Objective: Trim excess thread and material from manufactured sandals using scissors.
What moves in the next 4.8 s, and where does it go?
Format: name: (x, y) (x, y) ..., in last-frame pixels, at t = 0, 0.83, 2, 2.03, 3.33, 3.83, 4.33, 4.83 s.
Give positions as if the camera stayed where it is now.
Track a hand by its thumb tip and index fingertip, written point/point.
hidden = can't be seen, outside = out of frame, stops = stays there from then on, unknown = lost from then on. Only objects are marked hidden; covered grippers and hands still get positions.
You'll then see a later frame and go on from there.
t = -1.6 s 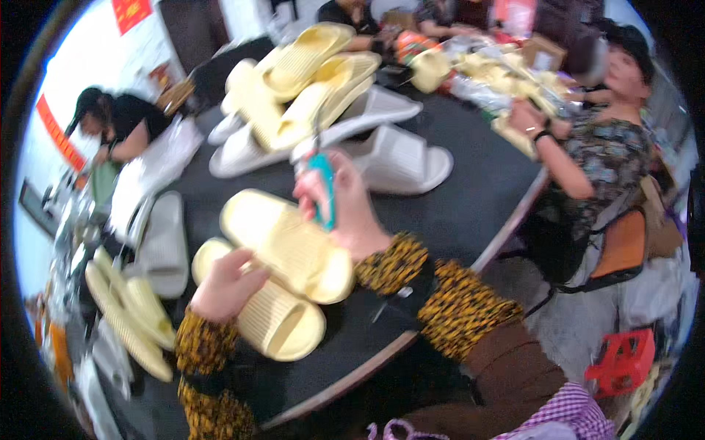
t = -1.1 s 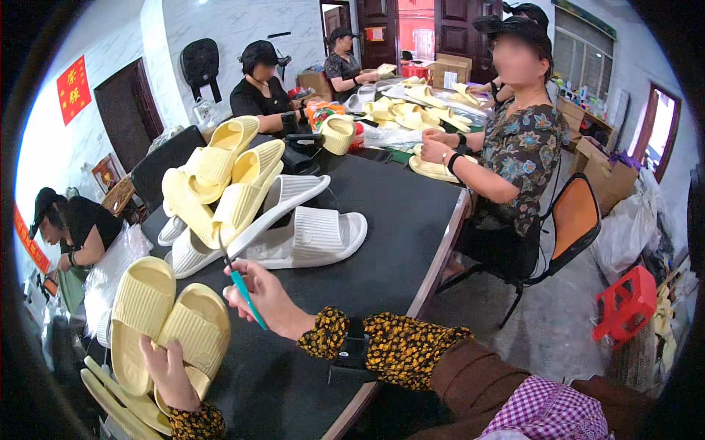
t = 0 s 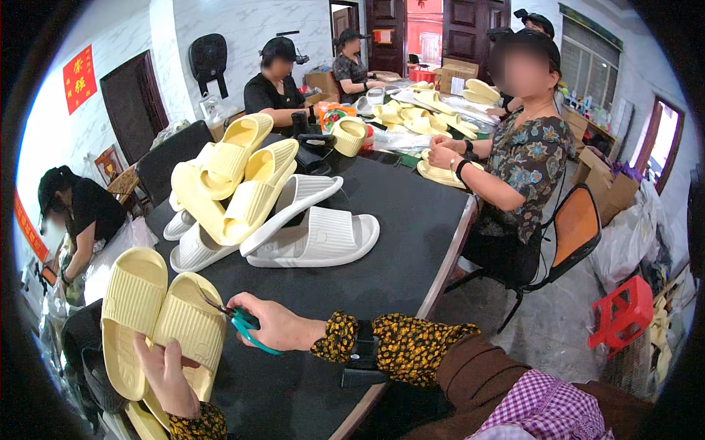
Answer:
teal-handled scissors: (237, 318) (241, 319) (247, 310) (247, 309) (249, 310) (259, 291) (263, 276) (263, 279)
yellow slide sandal: (132, 319) (139, 315) (149, 314) (151, 314) (175, 308) (172, 308) (193, 314) (195, 320)
yellow slide sandal: (187, 339) (189, 343) (196, 353) (198, 355) (207, 364) (208, 364) (225, 374) (233, 377)
left hand: (171, 341)/(146, 318) (172, 341)/(152, 316) (179, 339)/(166, 321) (182, 340)/(169, 322) (208, 342)/(199, 326) (210, 341)/(199, 324) (220, 344)/(216, 334) (229, 347)/(225, 333)
right hand: (241, 331)/(231, 307) (245, 334)/(235, 309) (244, 323)/(240, 298) (244, 322)/(240, 298) (247, 323)/(245, 297) (251, 302)/(252, 280) (251, 286)/(255, 270) (253, 290)/(256, 274)

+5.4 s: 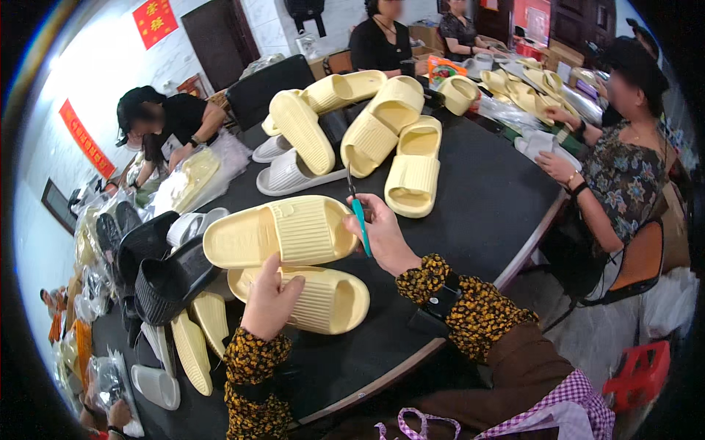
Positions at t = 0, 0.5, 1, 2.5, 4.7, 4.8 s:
teal-handled scissors: (357, 209) (388, 197) (434, 181) (392, 188) (373, 214) (373, 215)
yellow slide sandal: (283, 232) (307, 232) (369, 253) (364, 256) (446, 207) (446, 207)
yellow slide sandal: (302, 297) (301, 333) (268, 338) (316, 310) (390, 215) (390, 215)
left hand: (301, 280)/(294, 254) (301, 318)/(291, 284) (314, 355)/(322, 334) (317, 339)/(294, 302) (174, 369)/(164, 361) (174, 372)/(163, 364)
right hand: (346, 216)/(350, 202) (372, 202)/(372, 177) (425, 197)/(418, 175) (376, 199)/(380, 171) (365, 221)/(360, 210) (365, 221)/(360, 210)

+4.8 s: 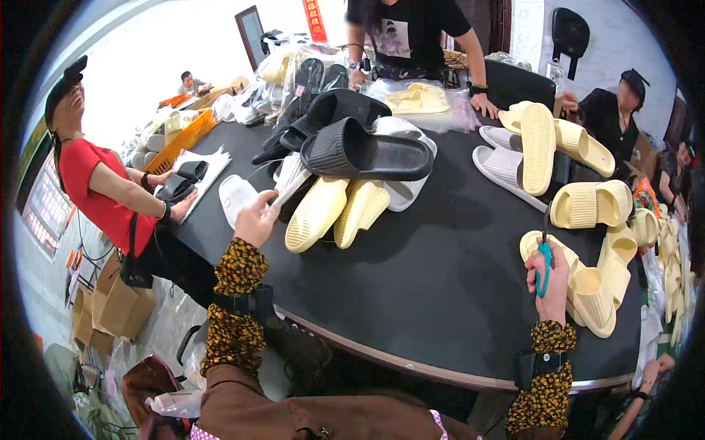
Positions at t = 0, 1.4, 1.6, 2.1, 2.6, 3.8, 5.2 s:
teal-handled scissors: (544, 253) (548, 252) (546, 252) (545, 254) (545, 253) (545, 252) (521, 248)
yellow slide sandal: (316, 212) (329, 217) (333, 216) (297, 202) (295, 200) (315, 196) (373, 231)
yellow slide sandal: (361, 211) (361, 211) (361, 211) (361, 211) (344, 218) (348, 240) (422, 216)
left hand: (276, 209)/(272, 196) (324, 235)/(311, 206) (340, 267)/(329, 216) (259, 215)/(277, 203) (244, 218)/(265, 204) (241, 226)/(262, 211) (295, 197)/(307, 166)
right hand: (537, 252)/(538, 241) (539, 248)/(542, 238) (537, 248)/(541, 239) (537, 249)/(541, 240) (536, 249)/(541, 239) (534, 251)/(539, 239) (517, 250)/(521, 240)

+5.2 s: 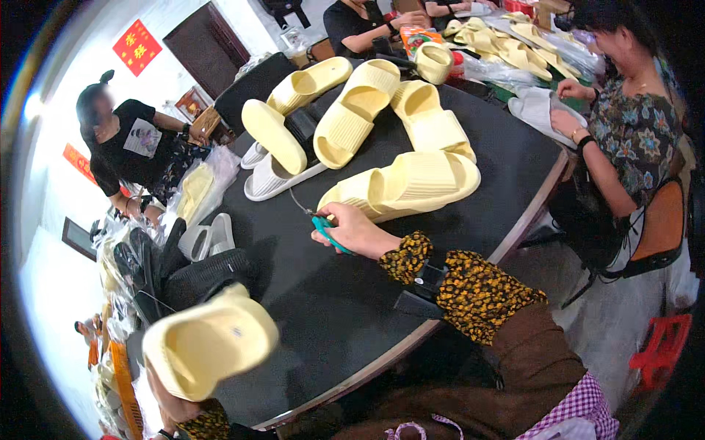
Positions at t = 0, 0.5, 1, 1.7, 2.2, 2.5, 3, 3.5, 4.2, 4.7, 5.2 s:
teal-handled scissors: (322, 224) (327, 222) (329, 223) (338, 219) (338, 204) (332, 213) (295, 242) (277, 289) (282, 282) (284, 270) (289, 272)
yellow slide sandal: (211, 343) (313, 98) (363, 110) stops
yellow slide sandal: (231, 297) (325, 137) (346, 150) stops
black slide sandal: (188, 285) (188, 285) (188, 285) (219, 296) (299, 258) stops
black slide sandal: hidden hidden hidden (155, 318) (269, 334) (277, 334) stops
thin tie string: hidden hidden hidden hidden (241, 267) (249, 262) (247, 263) (245, 275) (247, 283) (208, 325) (239, 410)
left hand: (167, 368)/(156, 343) (235, 152)/(262, 153) (209, 257)/(196, 242) (171, 278)/(168, 268) (201, 276)/(209, 261) (212, 286)/(214, 271) (232, 288)/(239, 282) (229, 292)/(238, 291) (234, 297)/(242, 298) (192, 327)/(199, 323) (185, 412)/(188, 408)
right hand: (316, 232)/(318, 217) (315, 235)/(318, 228) (323, 229)/(326, 223) (329, 229)/(330, 218) (323, 210)/(324, 199) (321, 221)/(321, 210) (292, 252)/(287, 246) (280, 297)/(277, 297) (287, 292)/(282, 293) (288, 281)/(283, 281) (288, 278)/(286, 276)

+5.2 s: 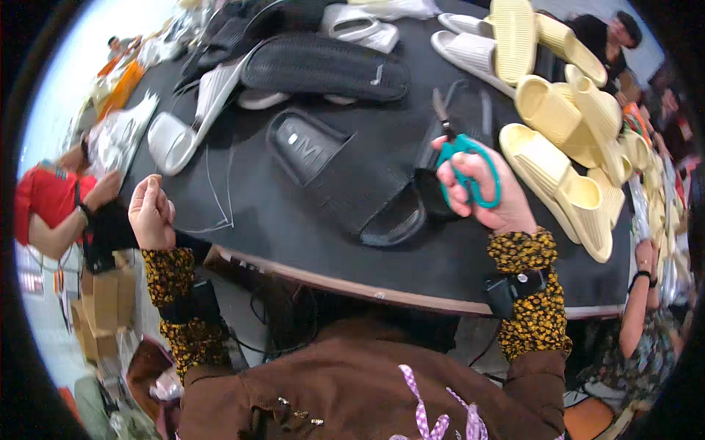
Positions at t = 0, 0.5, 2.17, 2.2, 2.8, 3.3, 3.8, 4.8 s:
teal-handled scissors: (456, 148) (458, 151) (445, 145) (447, 146) (445, 147) (498, 123) (510, 124) (470, 138)
black slide sandal: (457, 143) (457, 143) (457, 143) (457, 143) (457, 143) (418, 166) (359, 54) (384, 38)
black slide sandal: (347, 178) (347, 178) (360, 188) (362, 191) (361, 200) (350, 206) (383, 130) (420, 97)
left hand: (152, 177)/(160, 174) (164, 240)/(165, 241) (357, 188)/(357, 170) (357, 190)/(356, 171) (393, 193)/(408, 165) (383, 173)/(380, 168) (372, 105)/(378, 77) (407, 85)/(394, 54)
right hand: (458, 155)/(439, 146) (462, 153)/(444, 145) (452, 167)/(448, 135) (451, 168)/(449, 135) (449, 166)/(450, 133) (485, 129)/(501, 104) (495, 126)/(513, 103) (459, 153)/(477, 132)

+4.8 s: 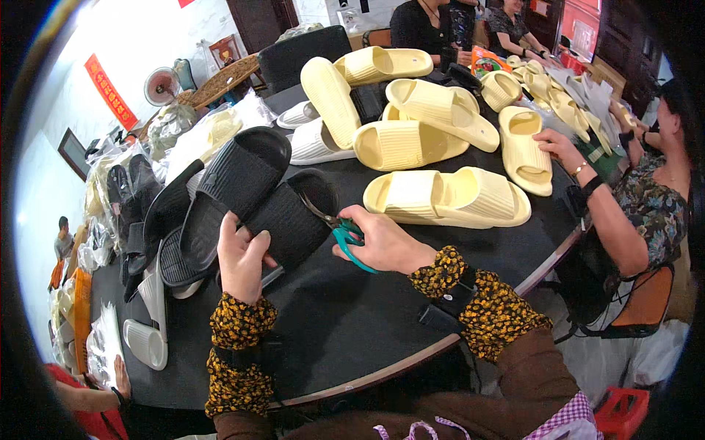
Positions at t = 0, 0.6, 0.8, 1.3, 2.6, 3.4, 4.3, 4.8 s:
teal-handled scissors: (340, 229) (344, 218) (345, 217) (350, 210) (389, 179) (393, 186) (386, 195) (360, 220)
black slide sandal: (235, 196) (253, 191) (264, 190) (272, 188) (311, 231) (321, 259) (325, 267) (317, 281)
black slide sandal: (286, 225) (286, 242) (292, 247) (291, 252) (291, 352) (275, 348) (269, 341) (270, 342)
left hand: (265, 232)/(246, 207) (279, 243)/(256, 212) (286, 250)/(267, 216) (292, 256)/(277, 215) (270, 330)/(279, 309) (297, 393)/(253, 348) (265, 387)/(234, 345) (265, 385)/(238, 343)
right hand: (338, 249)/(344, 219) (339, 238)/(347, 209) (342, 237)/(350, 207) (344, 230)/(354, 199) (376, 185)/(379, 166) (382, 199)/(377, 175) (378, 214)/(370, 193) (356, 239)/(350, 220)

